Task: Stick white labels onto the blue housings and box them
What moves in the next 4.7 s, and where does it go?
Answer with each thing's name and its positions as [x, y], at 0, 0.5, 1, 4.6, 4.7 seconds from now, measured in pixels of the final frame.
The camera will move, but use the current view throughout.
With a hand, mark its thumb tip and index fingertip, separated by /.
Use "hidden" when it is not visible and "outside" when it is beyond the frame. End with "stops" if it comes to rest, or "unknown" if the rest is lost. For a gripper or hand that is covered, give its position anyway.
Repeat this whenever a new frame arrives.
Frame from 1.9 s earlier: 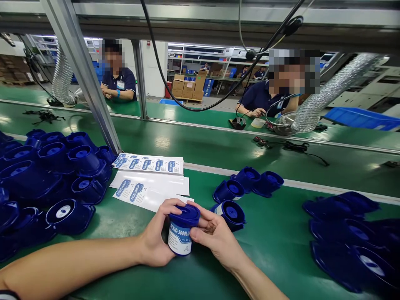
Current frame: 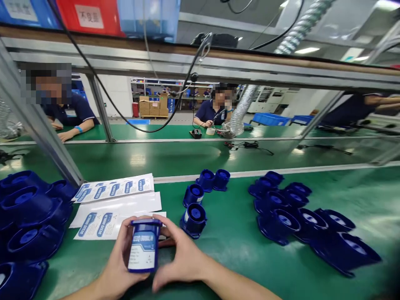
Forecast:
blue plastic housing: [144, 246] hidden hidden [180, 197] [180, 197]
blue plastic housing: [194, 220] [193, 219] [178, 190] stops
white and blue label: [107, 225] [107, 225] [107, 225] [190, 180] [201, 171]
right hand: [150, 292]/[152, 214] [191, 209]/[196, 208] [191, 260]/[193, 190] [189, 217]/[187, 188] [194, 201]/[199, 178]

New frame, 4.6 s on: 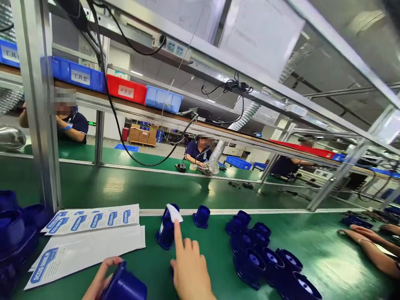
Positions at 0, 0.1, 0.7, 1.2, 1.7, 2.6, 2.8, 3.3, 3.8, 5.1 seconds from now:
blue plastic housing: hidden hidden [116, 295] [121, 288] [123, 281] [114, 269] [115, 269] [116, 271] stops
white and blue label: [174, 213] [184, 204] [148, 219] [149, 221] [151, 218] [141, 269] [139, 276] [136, 281] stops
right hand: [171, 254]/[173, 221] [177, 235]/[184, 212] [145, 256]/[156, 225] [139, 279]/[151, 235] [138, 260]/[156, 226] [143, 260]/[150, 265] [140, 264]/[147, 272] [138, 267]/[146, 277] [137, 272]/[145, 279] [136, 272]/[143, 276]

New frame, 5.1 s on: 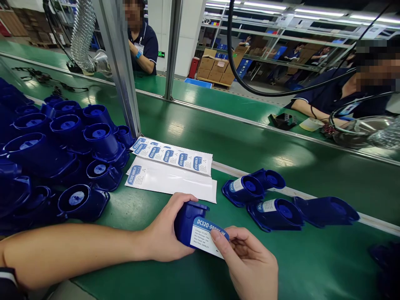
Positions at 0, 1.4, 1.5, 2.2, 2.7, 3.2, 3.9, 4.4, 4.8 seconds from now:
blue plastic housing: [190, 223] [195, 233] [195, 235] [192, 218] [201, 217] [199, 224] [199, 229] [198, 225] [199, 229]
white and blue label: [209, 237] [210, 245] [209, 246] [205, 225] [206, 218] [206, 226] [207, 230] [205, 227] [205, 231]
left hand: [195, 246]/[198, 202] [193, 250]/[205, 217] [191, 250]/[205, 218] [204, 248]/[190, 200] [190, 230]/[196, 196] [194, 234]/[197, 208] [199, 236]/[197, 217] [200, 232]/[196, 212] [200, 233]/[196, 215]
right hand: [212, 233]/[219, 240] [196, 237]/[204, 213] [193, 247]/[205, 214] [204, 239]/[208, 205] [213, 239]/[214, 205] [203, 240]/[208, 218] [207, 250]/[213, 226] [201, 249]/[206, 214] [193, 246]/[205, 223]

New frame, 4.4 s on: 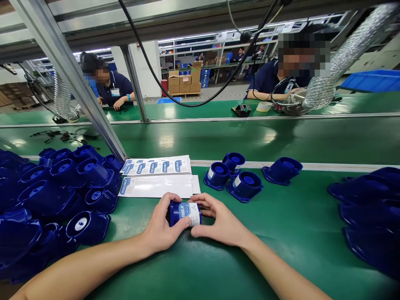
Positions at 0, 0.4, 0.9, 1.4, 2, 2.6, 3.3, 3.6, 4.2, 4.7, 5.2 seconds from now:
blue plastic housing: [184, 214] [186, 218] [187, 219] [187, 220] [188, 216] [190, 225] [190, 225] [188, 235] [187, 221] [186, 227] [181, 220]
white and blue label: [189, 214] [191, 218] [193, 219] [191, 223] [193, 218] [195, 229] [194, 229] [190, 242] [187, 228] [186, 237] [181, 229]
left hand: [187, 220]/[181, 205] [187, 220]/[181, 207] [183, 215]/[183, 211] [179, 217]/[181, 207] [178, 218]/[183, 202] [184, 228]/[189, 210] [183, 226]/[188, 214] [175, 239]/[184, 221] [170, 208]/[181, 192] [170, 220]/[181, 201] [173, 214]/[177, 201]
right hand: [188, 231]/[190, 204] [185, 233]/[191, 212] [188, 233]/[197, 213] [186, 210]/[193, 211] [177, 231]/[185, 215] [182, 220]/[188, 216] [200, 221]/[200, 210] [196, 217]/[187, 218] [197, 220]/[178, 198] [200, 227]/[180, 198] [187, 219]/[181, 194]

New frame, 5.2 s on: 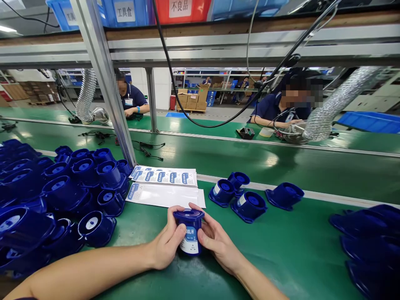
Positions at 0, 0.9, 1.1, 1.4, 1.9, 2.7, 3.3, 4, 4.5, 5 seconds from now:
white and blue label: [189, 239] [186, 235] [190, 230] [188, 235] [188, 231] [187, 235] [188, 237] [189, 235] [189, 231] [188, 230]
left hand: [183, 223]/[185, 211] [197, 245]/[184, 203] [200, 251]/[182, 200] [198, 243]/[189, 212] [201, 248]/[186, 210] [195, 252]/[188, 212] [196, 252]/[188, 212] [201, 256]/[184, 211] [202, 253]/[186, 210] [186, 220]/[183, 201]
right hand: [196, 229]/[189, 205] [195, 227]/[189, 205] [200, 220]/[191, 202] [193, 225]/[191, 204] [192, 261]/[192, 205] [186, 229]/[187, 212] [196, 226]/[191, 212] [192, 260]/[193, 204] [192, 258]/[193, 203] [195, 246]/[192, 208]

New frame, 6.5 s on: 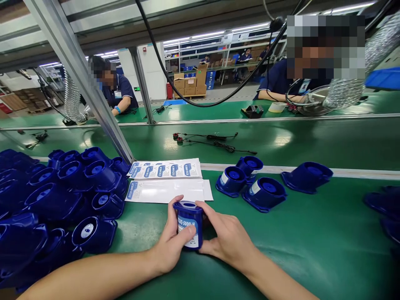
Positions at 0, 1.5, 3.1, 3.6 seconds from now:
blue plastic housing: [189, 225] [236, 208] [247, 208] [247, 208]
blue plastic housing: [306, 178] [306, 178] [306, 178] [319, 176]
white and blue label: [134, 190] [134, 190] hidden outside
left hand: [196, 226]/[182, 199] [204, 241]/[198, 205] [193, 219]/[186, 196] unknown
right hand: [200, 237]/[194, 204] [220, 206]/[212, 193] [173, 208]/[167, 177] [309, 171]/[332, 156]

